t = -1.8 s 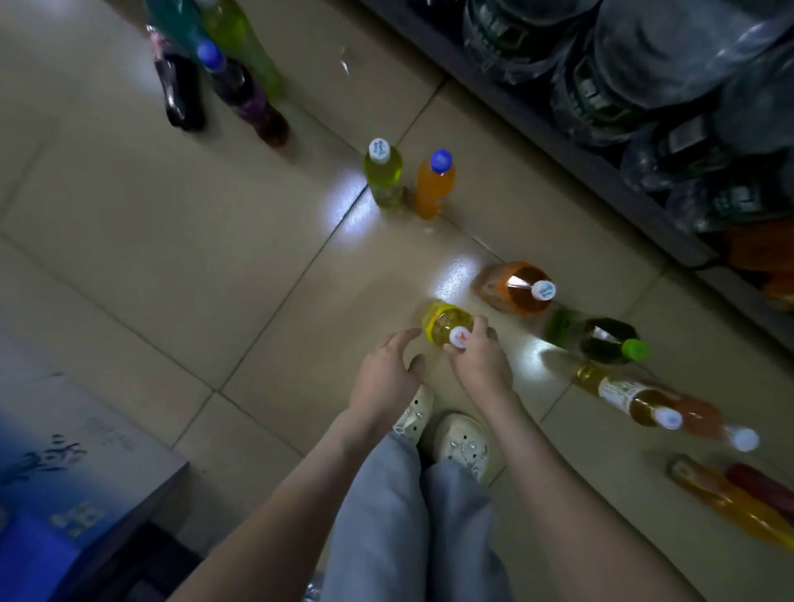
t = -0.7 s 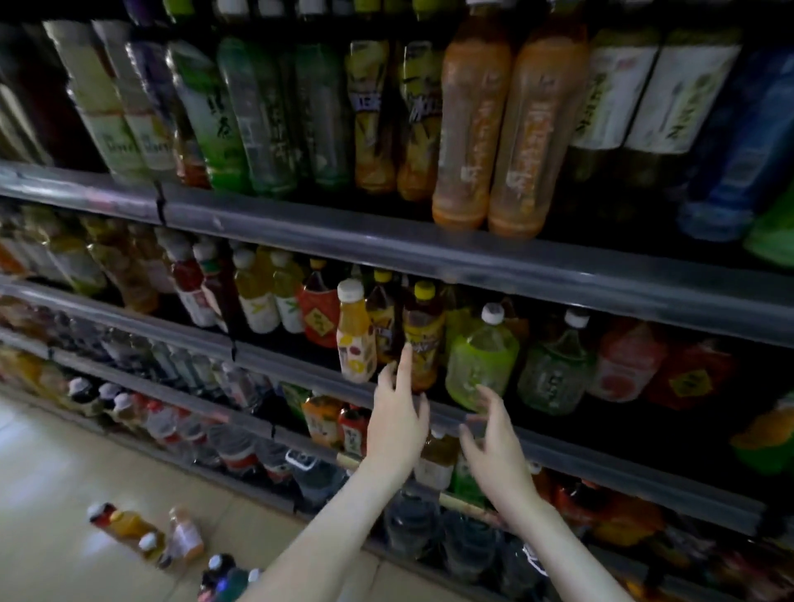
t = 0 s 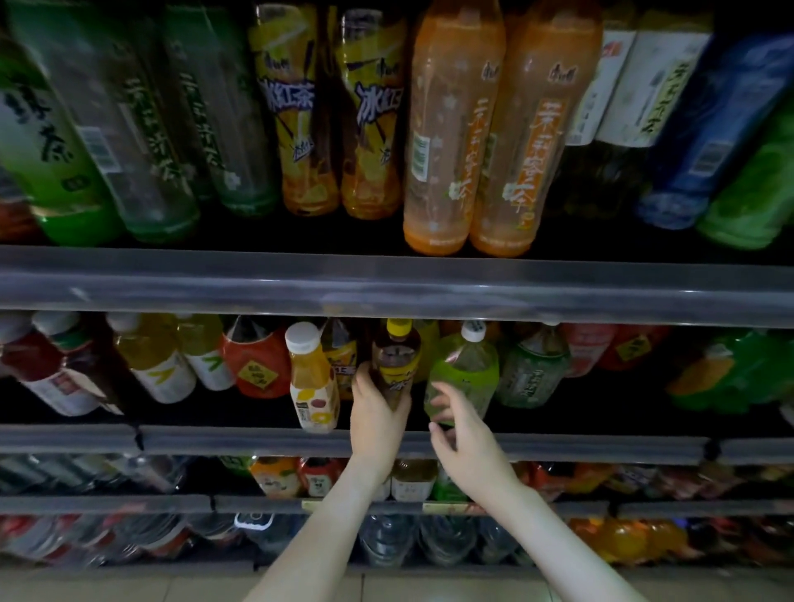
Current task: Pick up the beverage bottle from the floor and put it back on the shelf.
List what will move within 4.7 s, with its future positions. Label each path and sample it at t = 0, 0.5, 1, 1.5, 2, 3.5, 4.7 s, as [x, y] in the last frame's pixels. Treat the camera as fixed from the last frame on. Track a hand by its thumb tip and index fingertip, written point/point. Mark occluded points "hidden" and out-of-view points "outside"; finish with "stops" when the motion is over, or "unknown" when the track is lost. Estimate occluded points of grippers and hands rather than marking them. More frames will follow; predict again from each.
iced tea bottle with yellow cap: [395, 362] [407, 408] [779, 361] outside outside [712, 522] outside
yellow juice bottle with white cap and label: [313, 379] [313, 379] [313, 379] [313, 379] [313, 379] [545, 486] outside
left hand: [409, 389]/[367, 362] [420, 443]/[385, 392] outside/[787, 320] outside [653, 367]/[654, 316] [583, 475]/[552, 419] outside
right hand: [428, 422]/[428, 378] [460, 450]/[467, 384] [710, 405]/[720, 341] outside outside [659, 556]/[705, 499] outside

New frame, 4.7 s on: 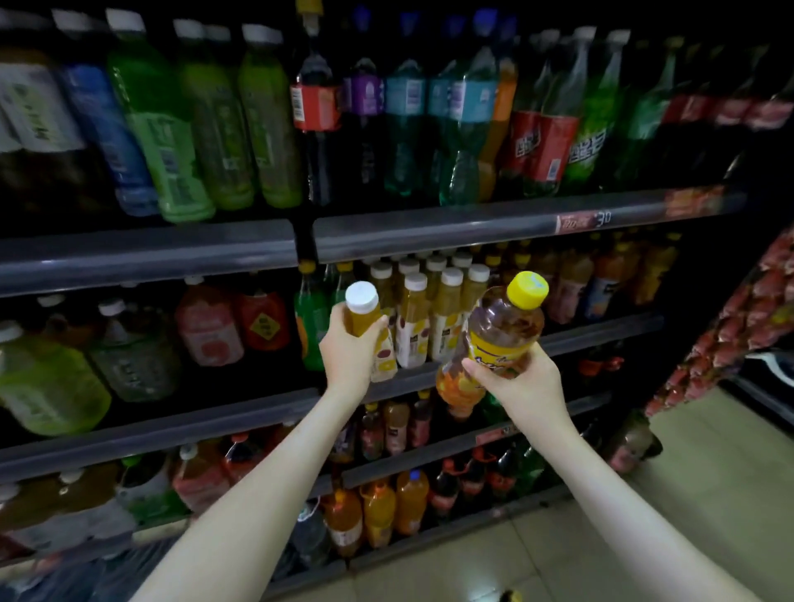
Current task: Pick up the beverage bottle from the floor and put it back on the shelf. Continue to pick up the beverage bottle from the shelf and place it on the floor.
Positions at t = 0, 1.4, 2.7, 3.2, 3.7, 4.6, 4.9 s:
iced tea bottle with yellow cap: [491, 345] [441, 368] hidden outside outside hidden hidden
left hand: [385, 317]/[363, 304] [373, 424]/[364, 397] outside outside outside outside outside
right hand: [463, 364]/[484, 334] [386, 411]/[381, 381] outside outside outside outside outside

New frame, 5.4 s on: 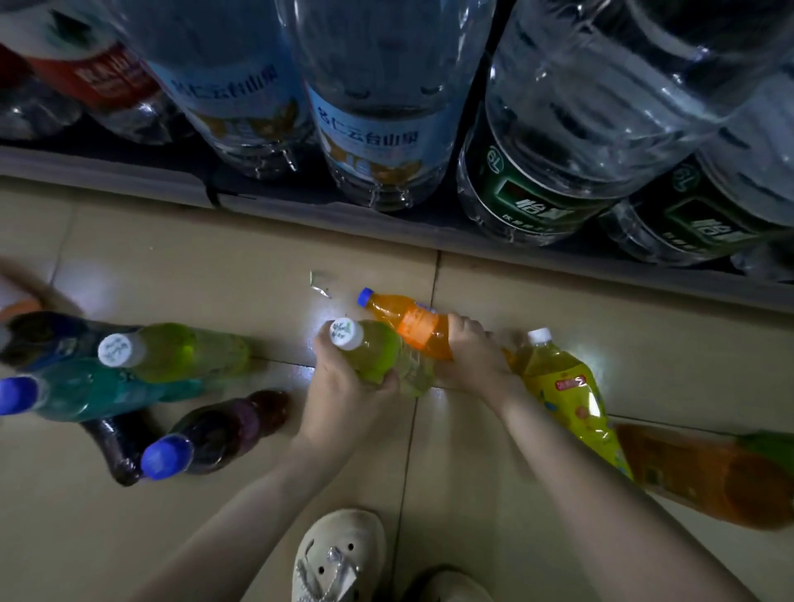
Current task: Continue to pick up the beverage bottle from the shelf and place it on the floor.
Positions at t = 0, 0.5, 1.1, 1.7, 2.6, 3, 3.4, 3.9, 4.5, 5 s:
green tea bottle with white cap: [378, 353] [437, 423] hidden hidden hidden hidden hidden hidden hidden hidden
orange Fanta bottle: [424, 329] [611, 394] hidden hidden hidden hidden hidden hidden hidden hidden
left hand: [392, 378]/[340, 329] [452, 456]/[419, 332] unknown
right hand: [431, 360]/[448, 319] [533, 463]/[596, 381] unknown

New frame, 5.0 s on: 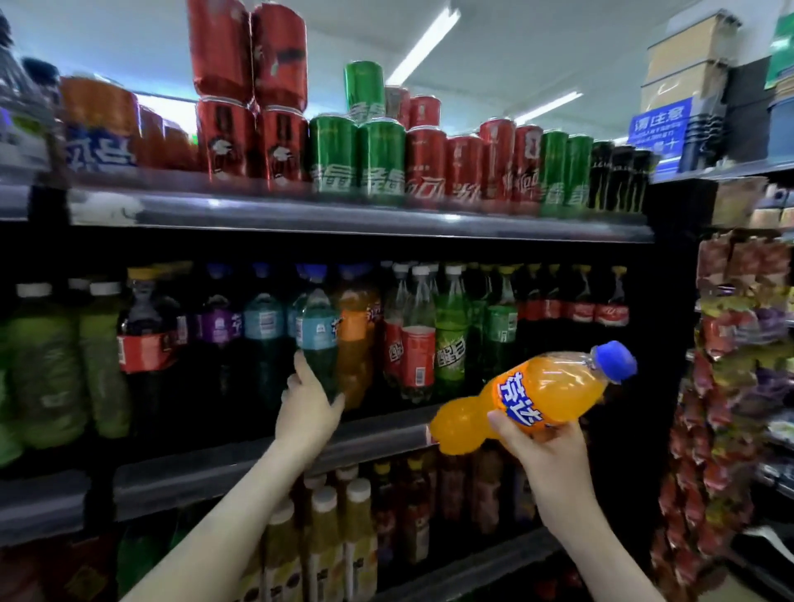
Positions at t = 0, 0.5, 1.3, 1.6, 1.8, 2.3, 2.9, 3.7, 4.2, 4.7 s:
orange Fanta bottle: [531, 397] [421, 337] [409, 343] [434, 344] [438, 345] [427, 344] [417, 342] [385, 334] [387, 329] [387, 323]
teal Fanta bottle: [316, 338] [311, 337] [307, 343] [307, 343] [307, 343] [307, 343] [307, 343] [307, 343] [319, 338] [291, 338]
left hand: [343, 390]/[293, 346] [329, 384]/[280, 346] [364, 382]/[334, 338] [365, 378]/[321, 347] [361, 379]/[321, 344] [380, 382]/[340, 340] [370, 382]/[341, 336] [344, 387]/[332, 344] [338, 378]/[290, 343] [310, 380]/[261, 345]
right hand: [488, 421]/[504, 390] [397, 349]/[422, 324] [391, 356]/[418, 335] [413, 353]/[440, 338] [418, 352]/[445, 337] [406, 358]/[432, 338] [399, 363]/[426, 335] [379, 365]/[406, 319] [369, 376]/[392, 328] [322, 386]/[352, 311]

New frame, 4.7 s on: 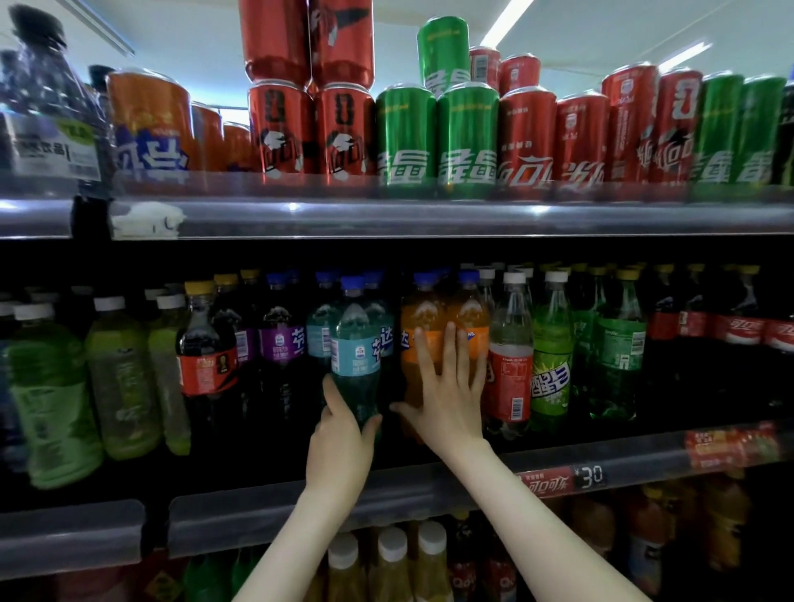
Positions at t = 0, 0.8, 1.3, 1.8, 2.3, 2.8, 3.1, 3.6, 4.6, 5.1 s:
teal Fanta bottle: [356, 360] [382, 361] [348, 364] [310, 364] [311, 363] [336, 364] [387, 360] [386, 373] stops
teal Fanta bottle: [380, 348] [380, 348] [380, 348] [378, 345] [368, 341] [361, 350] [361, 350] [361, 350] hidden hidden
left hand: [377, 409]/[323, 365] [402, 414]/[350, 361] [364, 414]/[314, 369] [330, 415]/[278, 369] [330, 416]/[280, 371] [356, 418]/[306, 366] [409, 417]/[356, 367] [423, 466]/[408, 427] [611, 581]/[611, 529] [618, 591]/[617, 535]
right hand: [391, 413]/[427, 327] [409, 398]/[443, 329] [408, 412]/[423, 337] [360, 388]/[374, 318] [370, 398]/[366, 325] [416, 419]/[401, 349] [425, 417]/[415, 358] [498, 497]/[501, 453] [637, 563]/[658, 520] [633, 560]/[645, 542]

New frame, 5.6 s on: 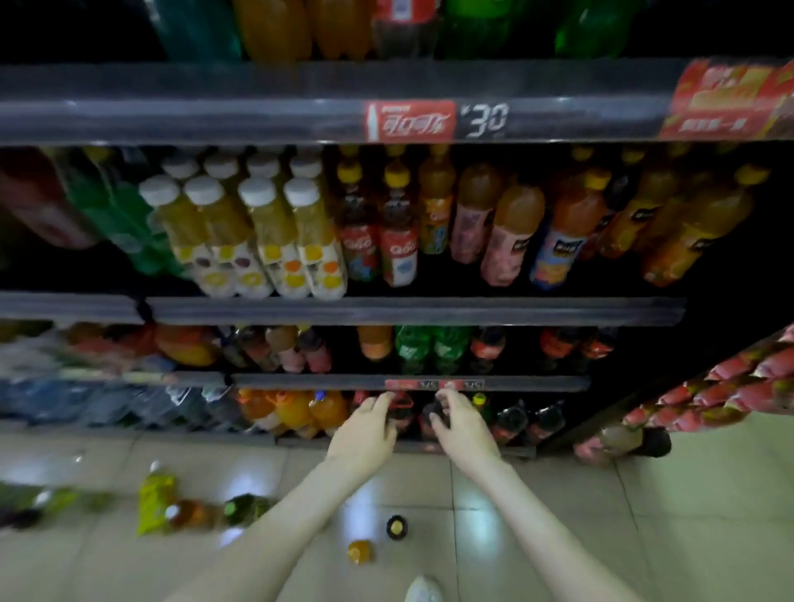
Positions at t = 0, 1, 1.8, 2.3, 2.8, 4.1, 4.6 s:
dark grape juice bottle with yellow cap: [396, 528] [374, 526] [175, 563] outside hidden [253, 264] [625, 279]
left hand: [391, 418]/[392, 387] [342, 569]/[345, 547] [278, 561]/[285, 491] [209, 406]/[232, 339] [166, 114]/[124, 1] [236, 303]/[253, 270] [469, 289]/[492, 258]
right hand: [432, 413]/[435, 397] [388, 527]/[395, 520] [224, 539]/[268, 479] [184, 390]/[249, 310] outside [307, 276]/[353, 254] [589, 283]/[640, 282]

